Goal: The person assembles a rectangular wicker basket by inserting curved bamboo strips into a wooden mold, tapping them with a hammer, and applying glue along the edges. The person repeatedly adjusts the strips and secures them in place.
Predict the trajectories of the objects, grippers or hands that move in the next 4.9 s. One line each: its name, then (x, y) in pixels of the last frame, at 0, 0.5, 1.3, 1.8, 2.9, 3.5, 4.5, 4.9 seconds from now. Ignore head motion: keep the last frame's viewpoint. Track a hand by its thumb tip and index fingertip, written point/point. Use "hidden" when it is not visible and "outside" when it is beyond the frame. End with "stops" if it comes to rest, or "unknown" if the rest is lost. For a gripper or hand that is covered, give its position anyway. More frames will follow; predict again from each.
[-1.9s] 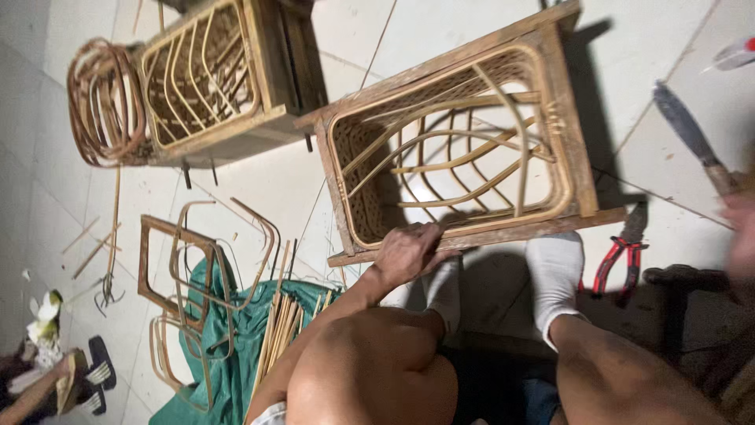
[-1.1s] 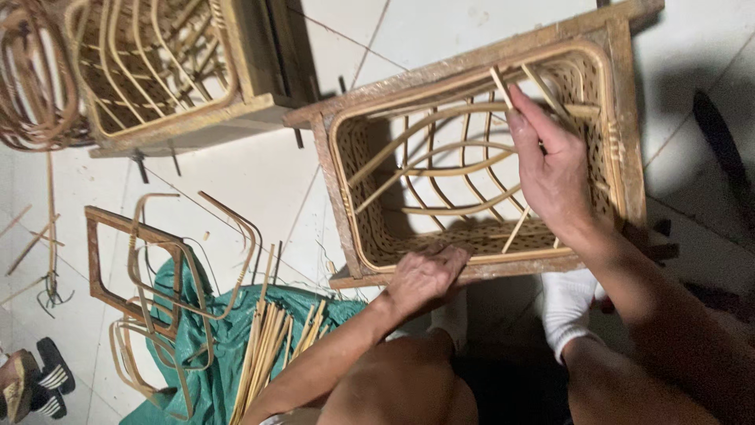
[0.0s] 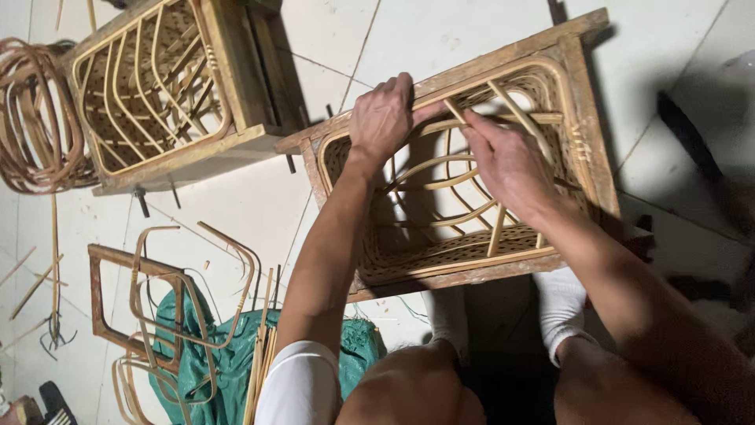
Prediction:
wooden mold with wicker basket: (454, 171) (411, 170) (472, 161) (493, 162) (483, 159) (447, 144) (505, 139) (487, 148)
thin curved bamboo strip: (500, 201) (544, 129) stops
wide curved bamboo strip: hidden hidden hidden (498, 168) (486, 146) stops
left hand: (444, 109)/(402, 102) (425, 280)/(407, 230) (488, 280)/(465, 255) (463, 267)/(462, 266) (403, 127)/(431, 89) (411, 254)/(405, 227) (455, 289)/(442, 260) (449, 272)/(432, 235)
right hand: (470, 137)/(464, 119) (726, 296)/(726, 279) (674, 164)/(688, 119) (475, 115)/(473, 77) (443, 128)/(423, 103) outside (440, 127)/(433, 90) (423, 143)/(417, 120)

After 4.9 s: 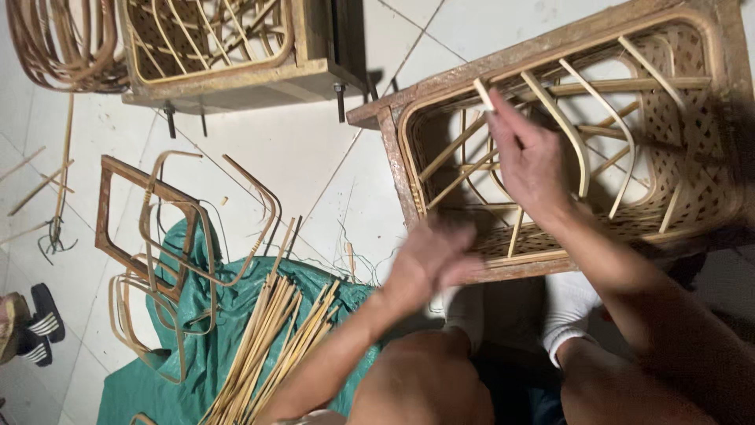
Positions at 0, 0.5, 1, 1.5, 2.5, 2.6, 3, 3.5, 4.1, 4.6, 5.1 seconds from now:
wooden mold with wicker basket: (560, 142) (571, 150) (497, 119) (485, 114) (572, 136) (571, 136) (563, 139) (571, 140) (543, 147) (501, 139) (550, 134)
thin curved bamboo strip: (510, 165) (520, 154) (504, 156) stops
wide curved bamboo strip: hidden hidden hidden hidden (482, 154) (480, 156) (477, 151) (484, 167) (459, 170) (461, 164) (461, 164)
left hand: (483, 259)/(477, 218) (455, 118)/(480, 81) (420, 216)/(426, 200) (422, 249)/(435, 226) (461, 279)/(456, 249) (461, 280)/(456, 250) (463, 280)/(453, 247) (428, 105)/(444, 57) (412, 130)/(429, 85) (423, 274)/(446, 255) (436, 268)/(472, 253)
right hand: (495, 121)/(491, 96) (484, 118)/(472, 86) outside outside (459, 106)/(461, 70) (461, 111)/(462, 76) (464, 107)/(468, 71) (466, 115)/(467, 83) (452, 160)/(440, 101) (649, 347)/(673, 341) (651, 329)/(670, 312)

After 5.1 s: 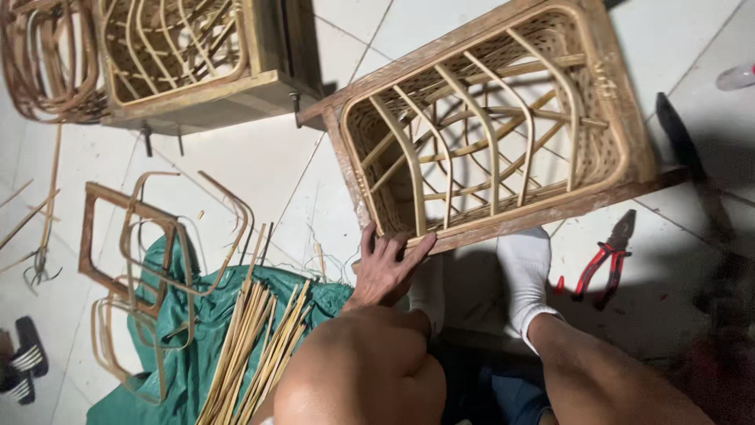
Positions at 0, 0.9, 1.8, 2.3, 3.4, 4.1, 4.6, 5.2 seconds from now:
wooden mold with wicker basket: (484, 124) (475, 130) (485, 116) (476, 119) (483, 126) (473, 119) (458, 120) (477, 119)
dark hammer: hidden (631, 234) (415, 37) (475, 5) outside (623, 5) (643, 124) (606, 197)
left hand: (404, 257)/(431, 235) (403, 260)/(433, 240) (354, 43)/(356, 85) (349, 43)/(351, 80) outside/(434, 66) (426, 252)/(416, 214) (420, 247)/(427, 221) (436, 244)/(419, 211)
right hand: (607, 295)/(623, 278) (644, 263)/(650, 234) (411, 44)/(411, 34) (475, 16)/(465, 3) (571, 6)/outside (641, 14)/(629, 3) (657, 148)/(660, 109) (621, 232)/(625, 197)

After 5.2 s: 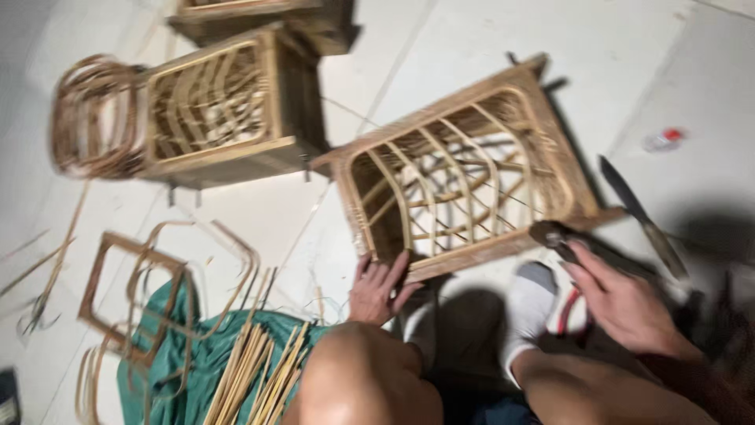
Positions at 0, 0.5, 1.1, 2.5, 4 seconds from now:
wooden mold with wicker basket: (454, 177) (469, 168) (456, 160) (431, 160) (436, 156)
dark hammer: (564, 248) (562, 51) (538, 39) (539, 185) (516, 45)
left hand: (419, 283)/(405, 252) (394, 289)/(398, 295) (377, 224)/(385, 227) (369, 218)/(359, 198) (371, 208)/(362, 193)
right hand: (576, 275)/(577, 246) (561, 73)/(563, 72) (539, 58)/(551, 57) (538, 203)/(537, 192) (523, 59)/(514, 61)

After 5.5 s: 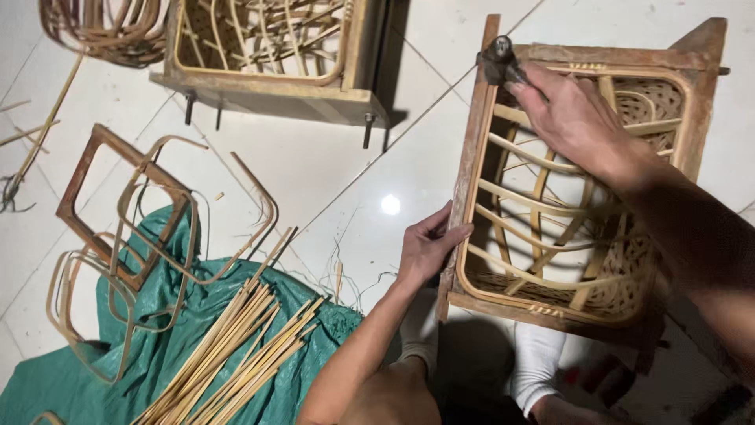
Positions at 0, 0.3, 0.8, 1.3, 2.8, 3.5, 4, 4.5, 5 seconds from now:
wooden mold with wicker basket: (578, 189) (573, 206) (583, 207) (579, 202) (555, 197) (548, 189) (541, 185) (536, 182) (559, 223)
dark hammer: (510, 68) (490, 139) (552, 380) (616, 377) (722, 363) outside outside outside hidden
left hand: (469, 231)/(456, 206) (447, 282)/(447, 259) (406, 296)/(406, 280) (482, 321)/(521, 308) (478, 284)/(464, 247) (470, 273)/(461, 243) (415, 277)/(420, 284) (422, 298)/(420, 309) (436, 314)/(432, 330)
right hand: (523, 86)/(511, 82) (500, 148)/(493, 125) (582, 397)/(567, 359) (624, 406)/(629, 367) (712, 396)/(725, 365) (728, 393)/(745, 362) (705, 420)/(710, 408) outside outside

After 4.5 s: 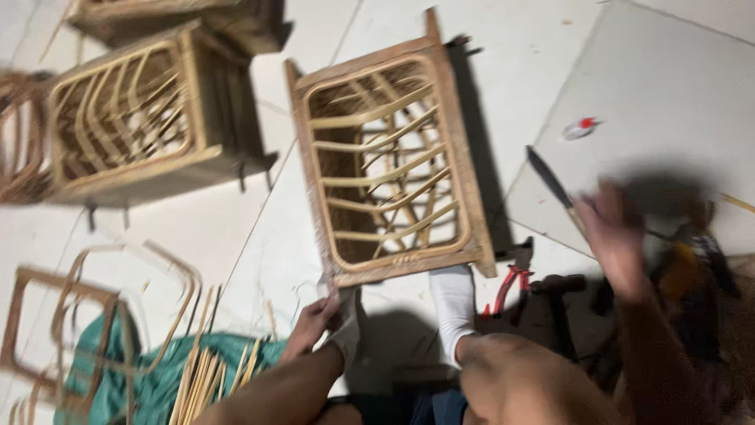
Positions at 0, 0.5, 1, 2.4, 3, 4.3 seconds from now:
wooden mold with wicker basket: (387, 165) (410, 189) stops
glue bottle with red cap: (579, 129) (587, 121) (367, 82) (356, 70) (383, 67) (425, 52)
left hand: (336, 302)/(341, 313) (344, 309)/(348, 326) (341, 316)/(349, 320) (344, 325)/(353, 321) (348, 325)/(357, 326) (352, 323)/(360, 321)
right hand: (571, 199)/(581, 202) (573, 154)/(598, 157) (376, 95)/(373, 73) (373, 77)/(374, 64) (398, 78)/(395, 58) (442, 61)/(441, 41)

